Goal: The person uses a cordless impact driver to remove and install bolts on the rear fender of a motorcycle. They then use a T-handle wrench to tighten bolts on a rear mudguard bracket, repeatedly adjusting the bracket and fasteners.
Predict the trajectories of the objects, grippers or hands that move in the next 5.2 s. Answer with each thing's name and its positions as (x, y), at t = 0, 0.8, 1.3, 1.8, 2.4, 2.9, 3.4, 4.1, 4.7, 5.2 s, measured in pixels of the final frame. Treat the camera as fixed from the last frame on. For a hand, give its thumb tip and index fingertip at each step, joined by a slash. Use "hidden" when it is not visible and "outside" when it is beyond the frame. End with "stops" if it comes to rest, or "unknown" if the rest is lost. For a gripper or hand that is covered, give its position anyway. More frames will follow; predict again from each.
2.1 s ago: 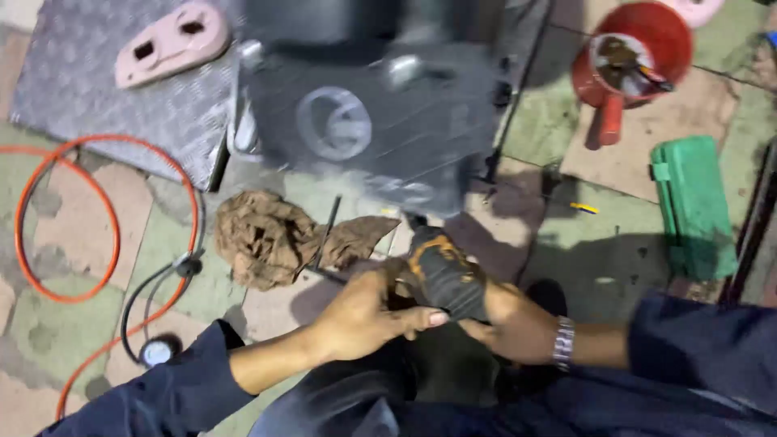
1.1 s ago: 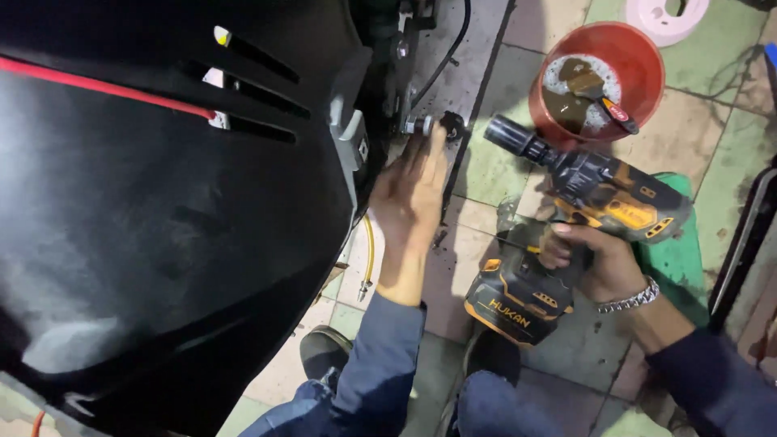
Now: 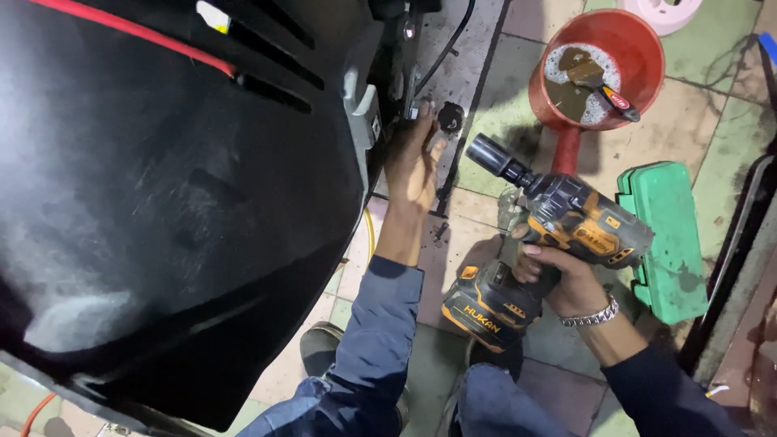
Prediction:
black and orange cordless impact driver: (559, 245) (558, 214) (547, 169) (536, 165) (535, 157) (538, 158) (534, 157) (532, 153) (452, 272) (155, 280)
left hand: (429, 110)/(430, 123) (432, 96)/(456, 112) (465, 128)/(468, 136) (466, 120)/(457, 125) (470, 117)/(464, 121) (473, 113)/(470, 123) (476, 115)/(470, 116) (478, 113)/(472, 116) (413, 370)/(395, 316) (195, 321)/(172, 296)
right hand: (525, 248)/(528, 247) (530, 221)/(544, 241) (526, 173)/(512, 158) (510, 181)/(503, 176) (511, 169)/(508, 176) (508, 176)/(507, 177) (512, 173)/(498, 188) (502, 171)/(508, 170) (436, 300)/(425, 269) (139, 296)/(191, 248)

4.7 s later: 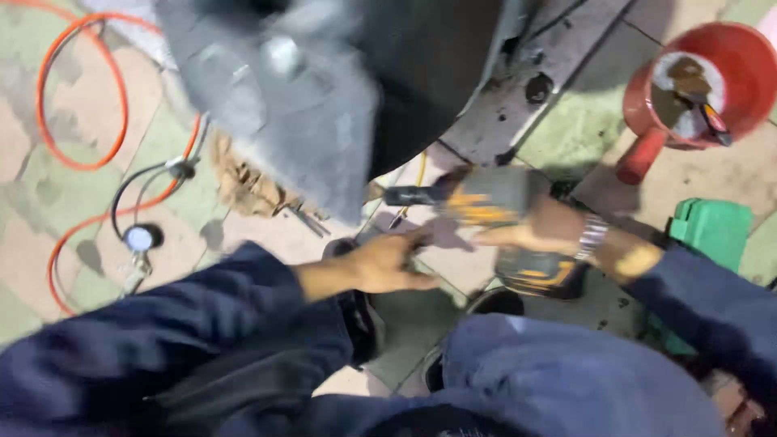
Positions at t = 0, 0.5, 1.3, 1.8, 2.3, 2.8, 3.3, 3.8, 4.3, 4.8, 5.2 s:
black and orange cordless impact driver: (500, 216) (224, 126) (259, 63) (258, 56) (270, 71) (271, 71) (277, 78) (267, 63) outside outside outside
left hand: (437, 282)/(431, 239) (267, 171)/(246, 151) (285, 26)/(304, 25) outside outside outside outside/(390, 4) (308, 57)/(319, 47) (290, 2)/(274, 5) outside outside
right hand: (477, 233)/(473, 208) (229, 132)/(276, 113) (297, 99)/(318, 99) (283, 96)/(293, 101) (293, 108)/(307, 104) (295, 107)/(310, 100) (303, 117)/(317, 109) (279, 88)/(297, 87) outside outside outside

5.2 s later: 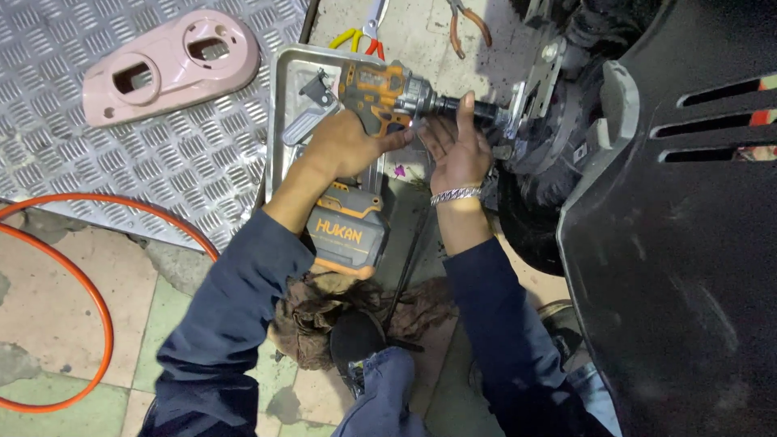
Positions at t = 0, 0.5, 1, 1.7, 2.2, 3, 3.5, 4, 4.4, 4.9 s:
black and orange cordless impact driver: (374, 121) (383, 126) (380, 128) (372, 121) (104, 225) (118, 193) (92, 197) stops
left hand: (429, 132)/(379, 134) (412, 146)/(374, 139) (417, 149)/(379, 146) (415, 133)/(372, 140) (196, 190)/(148, 210) (180, 209)/(131, 242) (363, 239)/(357, 222) outside unknown
right hand: (468, 97)/(453, 112) (472, 108)/(470, 124) (468, 110)/(458, 117) (464, 98)/(443, 103) (200, 284)/(192, 221) (286, 257)/(296, 231) unknown

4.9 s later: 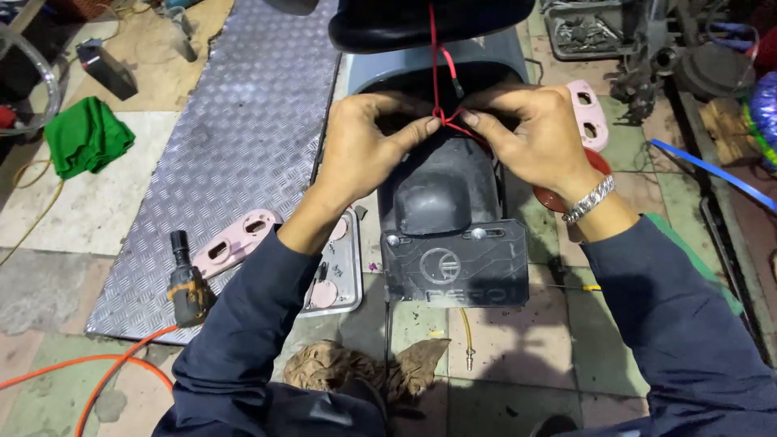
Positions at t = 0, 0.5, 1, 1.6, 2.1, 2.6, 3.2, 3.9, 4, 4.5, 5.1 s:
black rear fender with plate holder: (443, 194) (443, 194) (443, 194) (449, 201) (440, 190) (448, 196) (472, 200) (480, 194) (480, 192) (438, 218) (431, 211)
red wire: (439, 115) (431, 108) (434, 104) (446, 132) (483, 114) (433, 152) (432, 172) (396, 208) (402, 207) (464, 193) hidden
left hand: (441, 122)/(433, 115) (423, 101)/(406, 125) (421, 98)/(419, 91) (425, 112)/(433, 115) (344, 167)/(325, 180) (420, 229)/(390, 188) (459, 260)/(414, 189) (474, 258)/(401, 193) (474, 263)/(403, 196) (414, 257)/(384, 232) (385, 252)/(385, 233)
right hand: (462, 115)/(461, 109) (432, 133)/(439, 120) (429, 125)/(431, 114) (457, 155)/(436, 144) (482, 164)/(484, 120) (463, 233)/(492, 196) (551, 258)/(547, 238) (487, 277)/(496, 265) (489, 272)/(492, 258) (457, 269)/(490, 213) (452, 255)/(504, 228)

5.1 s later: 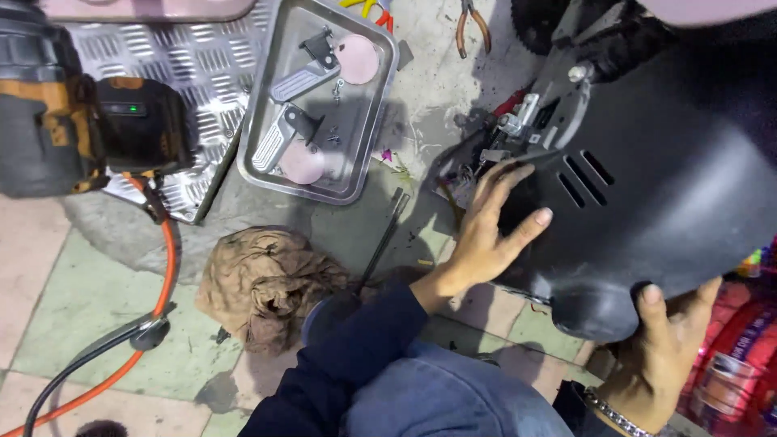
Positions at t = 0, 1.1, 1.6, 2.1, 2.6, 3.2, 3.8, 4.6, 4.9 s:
black rear fender with plate holder: (662, 200) (636, 182) (632, 183) (598, 200) stops
left hand: (542, 216)/(531, 168) (557, 160)/(551, 116) (552, 147)/(551, 116) (465, 184)/(450, 160) (336, 155)/(335, 142) (379, 229)/(377, 203) (316, 161)/(311, 154) (494, 325)/(483, 307) (585, 359)/(574, 362)

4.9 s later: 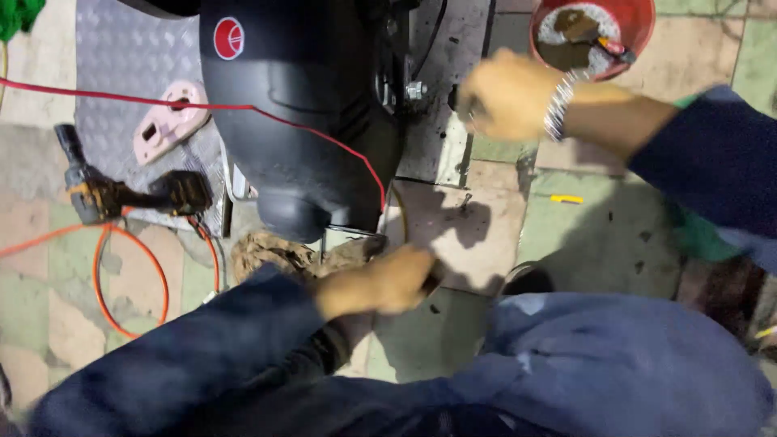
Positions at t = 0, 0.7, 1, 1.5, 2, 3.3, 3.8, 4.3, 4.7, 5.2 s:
black rear fender with plate holder: (303, 115) (303, 115) (314, 118) (305, 115) (306, 131) (302, 162) (297, 165) (297, 155) (301, 146) (305, 124)
small silver bolt: hidden (442, 85) (456, 79) (465, 63) (407, 40) (397, 54) (392, 53) (392, 49) (389, 48) hidden
left hand: (428, 283)/(416, 288) (406, 111)/(406, 105) (407, 92)/(408, 91) (402, 78)/(407, 76) (402, 83)/(407, 87) (419, 113)/(417, 98) (413, 115)/(415, 96) (413, 112)/(414, 103) (409, 102)/(404, 101) (426, 114)/(414, 101)
right hand: (471, 124)/(467, 125) (448, 94)/(450, 78) (467, 79)/(470, 61) (470, 67)/(470, 55) (409, 42)/(412, 29) (399, 45)/(403, 46) (397, 46)/(407, 47) (400, 45)/(410, 47) (396, 43)/(409, 45) (429, 47)/(435, 47)

